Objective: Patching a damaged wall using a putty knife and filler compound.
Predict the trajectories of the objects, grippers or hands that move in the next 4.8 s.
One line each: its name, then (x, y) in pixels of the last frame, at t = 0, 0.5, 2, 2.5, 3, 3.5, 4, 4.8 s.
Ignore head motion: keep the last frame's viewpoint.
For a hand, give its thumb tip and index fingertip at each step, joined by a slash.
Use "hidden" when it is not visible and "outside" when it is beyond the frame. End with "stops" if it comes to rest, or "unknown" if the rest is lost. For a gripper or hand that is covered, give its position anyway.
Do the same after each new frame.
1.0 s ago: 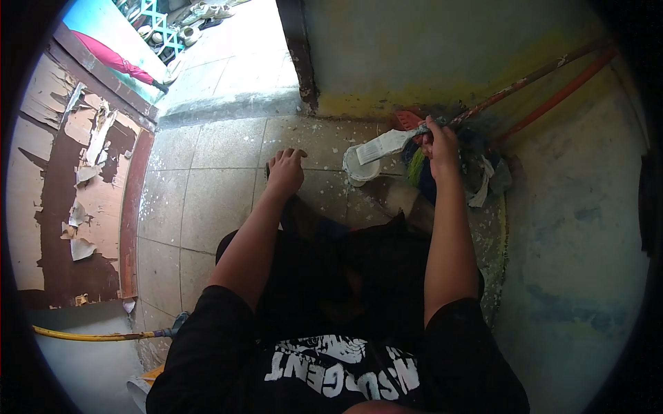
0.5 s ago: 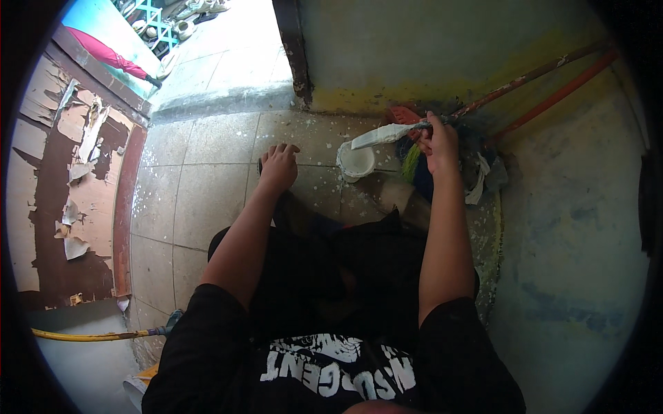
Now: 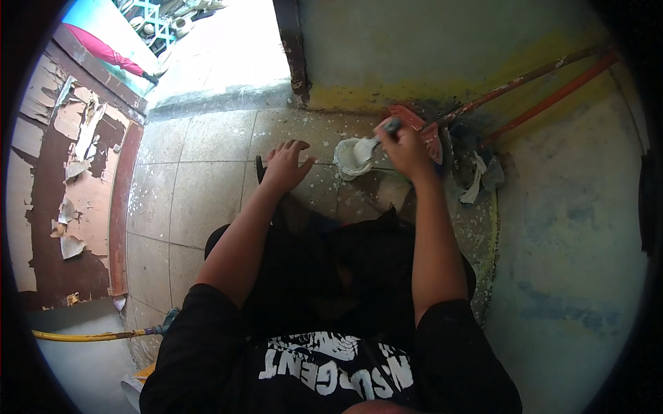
white-coated paintbrush: (374, 141) (370, 151) (373, 159) (366, 164) (362, 161) (359, 162) (379, 137) (436, 81)
small white plastic tub: (352, 159) (356, 160) (358, 175) (353, 173) (352, 172) (349, 167) (350, 152) (348, 152)
left hand: (313, 157)/(305, 143) (361, 180)/(346, 133) (360, 190)/(351, 146) (361, 188)/(349, 146) (359, 187)/(349, 144) (358, 182)/(344, 139) (359, 176)/(340, 128) (277, 152)/(264, 139)
right hand: (378, 127)/(380, 127) (365, 153)/(366, 148) (367, 164)/(367, 155) (362, 170)/(359, 160) (361, 163)/(356, 155) (359, 166)/(355, 156) (389, 125)/(390, 127) (465, 103)/(459, 100)

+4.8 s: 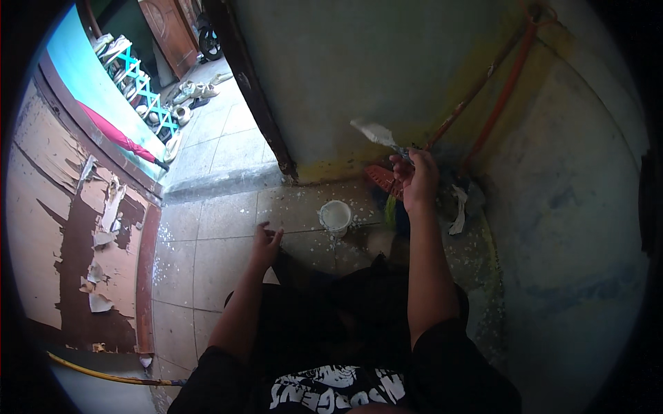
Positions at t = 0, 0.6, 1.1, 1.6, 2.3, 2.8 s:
white-coated paintbrush: (385, 139) (363, 140) (363, 177) (374, 117) (355, 165) (354, 143)
left hand: (278, 224)/(267, 215) (289, 227)/(278, 217) stops
right hand: (413, 148)/(409, 147) (376, 166)/(370, 161) (369, 185)/(366, 183) (381, 134)/(377, 133) (367, 175)/(362, 181) (364, 152)/(357, 158)

